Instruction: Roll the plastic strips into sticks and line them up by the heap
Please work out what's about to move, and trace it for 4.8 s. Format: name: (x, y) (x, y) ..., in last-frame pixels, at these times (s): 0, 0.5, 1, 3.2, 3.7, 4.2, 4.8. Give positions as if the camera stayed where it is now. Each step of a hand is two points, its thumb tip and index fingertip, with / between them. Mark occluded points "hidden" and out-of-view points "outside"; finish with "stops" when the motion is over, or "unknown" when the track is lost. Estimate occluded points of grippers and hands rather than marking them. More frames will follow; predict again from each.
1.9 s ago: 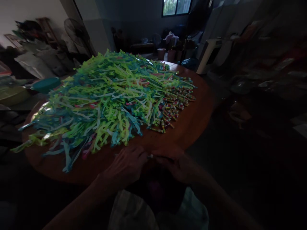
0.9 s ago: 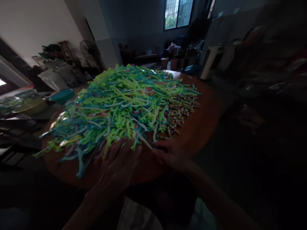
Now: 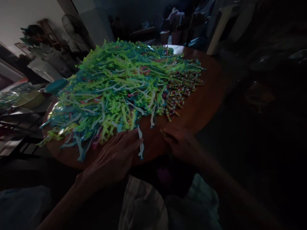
pale blue plastic strip: (141, 142) (150, 145) (157, 134) (132, 151) hidden hidden hidden
pale blue plastic strip: (153, 116) (153, 116) (153, 116) (153, 116) (153, 116) (151, 122) (148, 127)
small patterned stick: (164, 132) (169, 136) hidden (143, 150) hidden hidden hidden
small patterned stick: hidden hidden hidden (168, 113) (167, 118) (166, 122) (182, 104)
left hand: (130, 151)/(141, 140) (154, 151)/(152, 144) (152, 137)/(155, 136) (138, 159)/(139, 147) unknown

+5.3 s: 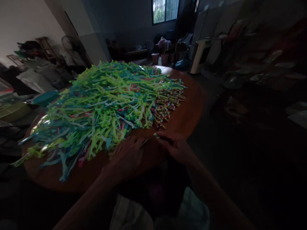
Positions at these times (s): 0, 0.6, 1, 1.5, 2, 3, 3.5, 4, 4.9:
pale blue plastic strip: (143, 142) (146, 142) (146, 143) (144, 146) (144, 145) (138, 158) hidden hidden hidden
small patterned stick: (161, 137) (158, 139) (156, 141) (153, 144) (152, 144) (145, 160) hidden hidden hidden
left hand: (141, 147)/(144, 144) (143, 146)/(147, 145) (141, 147)/(144, 148) (139, 151)/(141, 152) (139, 153)/(139, 155) (135, 160)/(136, 163) unknown
right hand: (158, 141)/(153, 136) (157, 141)/(151, 139) (154, 144)/(148, 141) (152, 146)/(145, 143) (151, 147)/(144, 144) (148, 162)/(144, 166) (153, 129)/(151, 124) (155, 133)/(150, 132) (146, 144)/(143, 144)

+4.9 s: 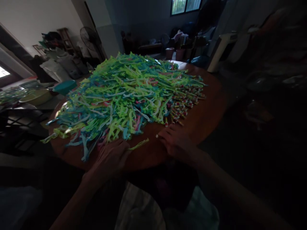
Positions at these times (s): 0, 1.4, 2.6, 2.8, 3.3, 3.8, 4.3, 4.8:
lime green plastic strip: (138, 145) (149, 143) (136, 153) (79, 159) hidden hidden hidden hidden
small patterned stick: (161, 137) (159, 141) (147, 152) hidden hidden hidden hidden hidden
left hand: (128, 149)/(127, 153) (147, 145)/(148, 146) (130, 155)/(136, 158) (69, 170)/(73, 165) (78, 159)/(80, 153) (159, 125)/(159, 126) (165, 109)/(163, 112) (120, 124)/(118, 125)
right hand: (162, 138)/(158, 137) (156, 144)/(149, 142) (155, 144)/(151, 150) (165, 128)/(165, 126) (164, 139)/(161, 135) (164, 147)/(161, 143) (164, 143)/(160, 137) (164, 136)/(158, 134)

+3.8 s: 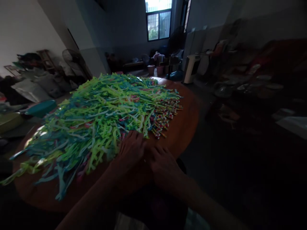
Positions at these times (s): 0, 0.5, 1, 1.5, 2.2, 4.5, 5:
teal plastic strip: hidden hidden (99, 153) (142, 152) (145, 152) hidden hidden
lime green plastic strip: hidden hidden (144, 135) (144, 135) (144, 135) (144, 135) (131, 155)
small patterned stick: hidden hidden (148, 152) (155, 150) (154, 152) hidden hidden
small patterned stick: hidden hidden hidden hidden hidden (157, 147) (149, 147)
left hand: (143, 142)/(143, 143) (147, 125)/(146, 128) (100, 149)/(98, 150) (143, 153)/(143, 158) (143, 155)/(145, 160) (136, 149)/(132, 158) (124, 163)/(123, 164)
right hand: (151, 165)/(147, 160) (150, 159)/(146, 153) (147, 154)/(142, 152) (152, 153)/(147, 149) (152, 154)/(147, 151) (160, 163)/(153, 157) (147, 156)/(143, 155)

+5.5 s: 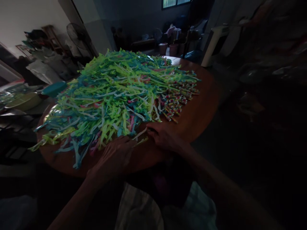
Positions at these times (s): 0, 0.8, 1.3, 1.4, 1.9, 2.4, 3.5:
lime green plastic strip: (141, 141) (148, 139) (146, 143) stops
small patterned stick: (152, 130) (163, 130) (157, 138) (156, 139) (157, 140) stops
left hand: (131, 147)/(136, 147) (144, 143)/(148, 143) (144, 145)/(148, 143) (144, 145)/(146, 146) (145, 146)/(145, 149) (145, 146)/(143, 149) (144, 144)/(146, 144)
right hand: (149, 131)/(147, 134) (158, 130)/(156, 133) (153, 136)/(155, 145) (152, 136)/(157, 147) (152, 138)/(152, 145) (151, 140)/(148, 140) (152, 141)/(148, 141)

